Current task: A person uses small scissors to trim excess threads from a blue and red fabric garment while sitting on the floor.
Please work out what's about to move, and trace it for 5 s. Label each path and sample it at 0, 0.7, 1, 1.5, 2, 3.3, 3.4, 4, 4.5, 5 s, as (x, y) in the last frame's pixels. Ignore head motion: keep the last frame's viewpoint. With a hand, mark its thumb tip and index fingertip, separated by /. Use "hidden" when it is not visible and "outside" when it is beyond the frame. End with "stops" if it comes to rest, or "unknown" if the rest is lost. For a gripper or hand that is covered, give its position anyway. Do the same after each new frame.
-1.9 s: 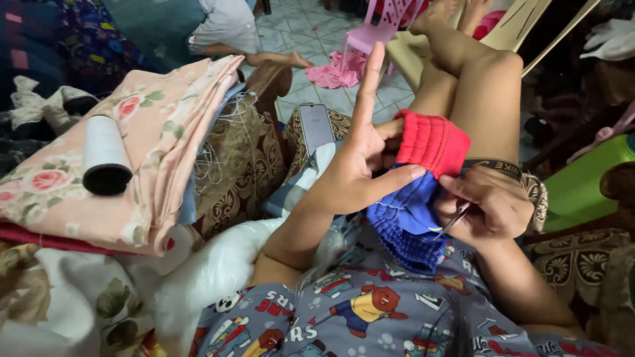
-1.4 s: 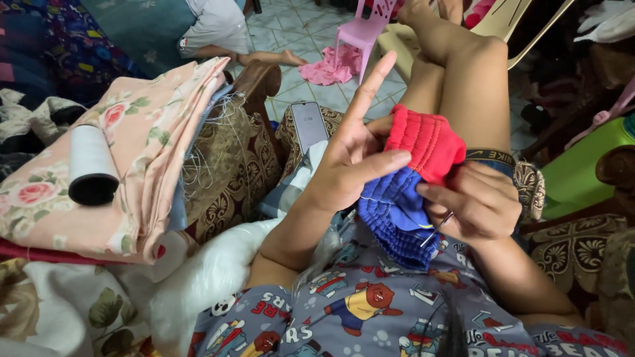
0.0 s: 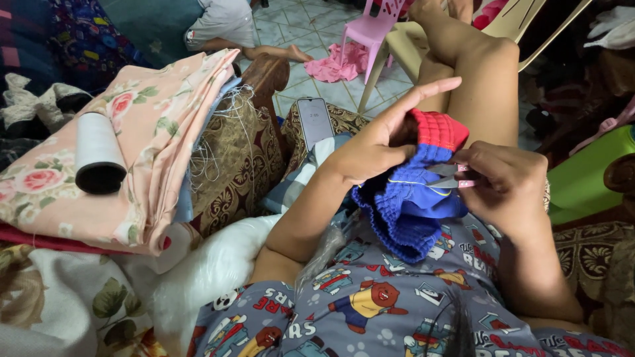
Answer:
blue and red shorts: (415, 188) (419, 187) (422, 188) (421, 190) (421, 192) (431, 189) (429, 190) stops
small pink-handled thread scissors: (454, 177) (472, 172) (491, 148) (484, 144) (490, 162) (489, 187) (483, 191) (469, 186) (466, 186) (469, 191)
left hand: (431, 152)/(456, 82) (440, 154)/(456, 83) (448, 155)/(460, 90) (446, 153)/(449, 76) (440, 162)/(460, 99) (446, 198)/(463, 153) (440, 199)/(460, 149) (439, 197)/(450, 142) (440, 194)/(455, 142) (446, 208)/(461, 151)
right hand: (469, 168)/(456, 169) (446, 169)/(456, 158) (460, 145)/(467, 167) (449, 157)/(460, 158) (447, 168)/(466, 180) (462, 200)/(485, 170) (449, 197)/(488, 174) (438, 186)/(476, 173) (438, 187)/(474, 172) (441, 203)/(475, 176)

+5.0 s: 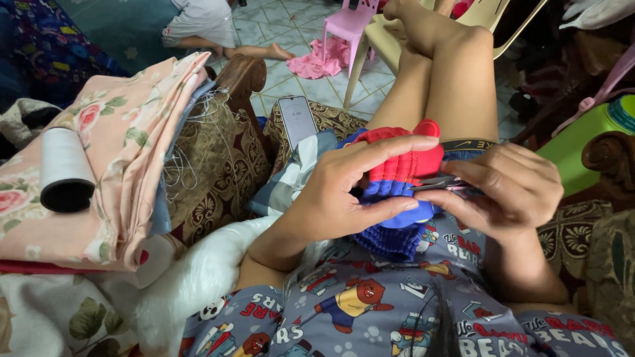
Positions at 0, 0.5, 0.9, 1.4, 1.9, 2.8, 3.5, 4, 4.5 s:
small pink-handled thread scissors: (443, 183) (449, 181) (444, 179) (444, 179) (445, 173) (446, 180) (446, 208) (489, 206) (445, 190)
left hand: (419, 203)/(429, 145) (421, 204)/(431, 141) (419, 198)/(428, 135) (421, 200)/(428, 135) (421, 194)/(429, 129) (423, 200)/(432, 135) (416, 193)/(431, 129) (419, 178)/(431, 116) (415, 157)/(424, 99)
right hand: (417, 197)/(448, 168) (425, 195)/(450, 163) (416, 186)/(449, 163) (420, 192)/(448, 164) (421, 187)/(449, 156) (424, 194)/(450, 164) (428, 194)/(416, 169) (441, 186)/(457, 182) (425, 153)/(430, 153)

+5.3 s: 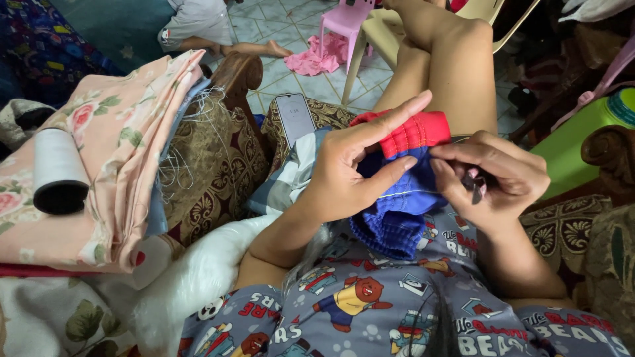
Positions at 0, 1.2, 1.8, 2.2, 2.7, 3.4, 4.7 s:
blue and red shorts: (402, 186) (404, 184) (404, 187) (403, 184) (398, 167) (411, 175) (414, 168)
small pink-handled thread scissors: (474, 182) (494, 181) (443, 187) (499, 179) (461, 170) (489, 163) (496, 159)
left hand: (415, 158)/(420, 99) (409, 161)/(403, 90) (419, 159)/(415, 98) (408, 160)/(399, 84) (407, 168)/(302, 45) (414, 179)/(421, 106) (422, 167)/(432, 132)
right hand: (435, 154)/(435, 150) (452, 159)/(457, 168) (429, 176)/(441, 151) (463, 148)/(463, 151) (418, 181)/(439, 152) (452, 150)/(456, 158) (456, 147)/(474, 145)

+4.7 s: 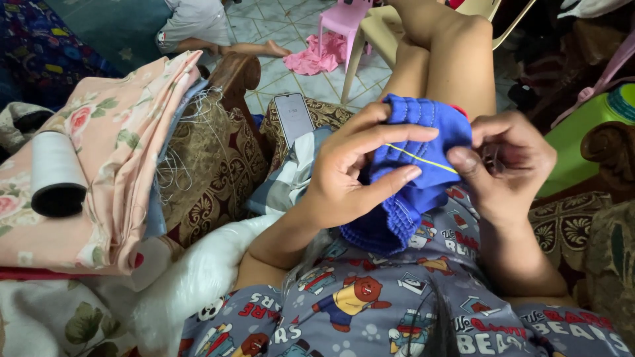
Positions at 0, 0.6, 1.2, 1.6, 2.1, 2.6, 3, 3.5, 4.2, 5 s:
blue and red shorts: (412, 169) (409, 173) (408, 183) (412, 184) (413, 185) (413, 184) (413, 181) (420, 179) (427, 177) (430, 182)
small pink-handled thread scissors: (493, 159) (460, 179) (448, 169) (446, 164) (448, 162) (448, 162) (445, 157) (451, 166) (453, 159) (457, 157)
left hand: (418, 168)/(428, 133) (413, 171)/(426, 142) (409, 163)/(421, 141) (408, 160)/(421, 141) (410, 160)/(422, 143) (412, 159)/(420, 142) (408, 155)/(414, 135) (419, 176)/(418, 145) (431, 161)/(426, 148) (437, 175)/(432, 151)
right hand: (453, 147)/(471, 144) (443, 190)/(461, 158) (424, 170)/(459, 158) (422, 168)/(458, 151) (424, 169)/(463, 152) (426, 168)/(465, 150) (419, 163)/(462, 146) (422, 181)/(455, 152) (435, 161)/(466, 145) (438, 167)/(465, 148)

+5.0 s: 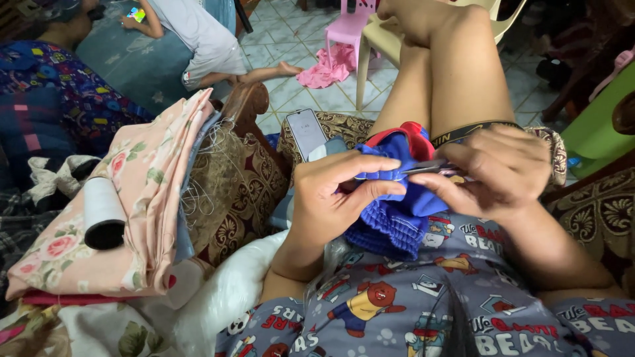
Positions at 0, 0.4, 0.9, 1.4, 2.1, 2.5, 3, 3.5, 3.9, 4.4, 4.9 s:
small pink-handled thread scissors: (432, 169) (434, 175) (432, 178) (433, 179) (423, 175) (416, 174) (431, 174) stops
left hand: (405, 191)/(397, 168) (390, 177)/(397, 157) (391, 179)/(398, 158) (389, 183)/(401, 160) (384, 173)/(380, 142) (378, 172)/(377, 136) (384, 176)/(370, 134) (385, 176)/(367, 132) (386, 174)/(367, 132) (387, 174)/(367, 129) (394, 175)/(377, 129)
right hand: (414, 180)/(438, 158) (408, 181)/(453, 161) (406, 180)/(456, 165) (408, 187)/(447, 168) (405, 179)/(441, 163) (402, 183)/(425, 168) (410, 183)/(447, 161) (411, 184)/(448, 165) (410, 181)/(449, 168) (409, 180)/(446, 165) (414, 190)/(438, 166)

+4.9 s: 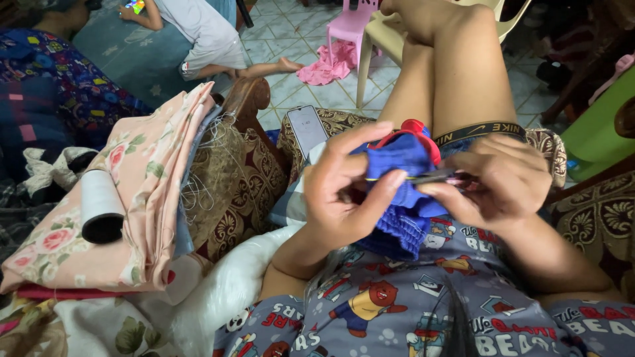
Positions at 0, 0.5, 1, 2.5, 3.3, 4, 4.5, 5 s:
blue and red shorts: (405, 190) (408, 189) (403, 186) (406, 185) (406, 185) (409, 186) (427, 179) (413, 179)
small pink-handled thread scissors: (439, 178) (460, 174) (445, 154) (436, 161) (426, 157) (454, 157) (510, 166) (478, 152)
left hand: (402, 174)/(386, 127) (404, 165)/(407, 151) (399, 162)/(393, 145) (401, 165)/(402, 147) (402, 164)/(401, 142) (403, 163)/(404, 129) (411, 191)/(443, 193) (401, 157)/(401, 135)
right hand: (421, 190)/(445, 165) (438, 184)/(465, 165) (414, 165)/(450, 146) (415, 162)/(458, 155) (416, 161)/(443, 151) (417, 168)/(438, 147) (469, 170)/(480, 156) (446, 176)/(471, 136)

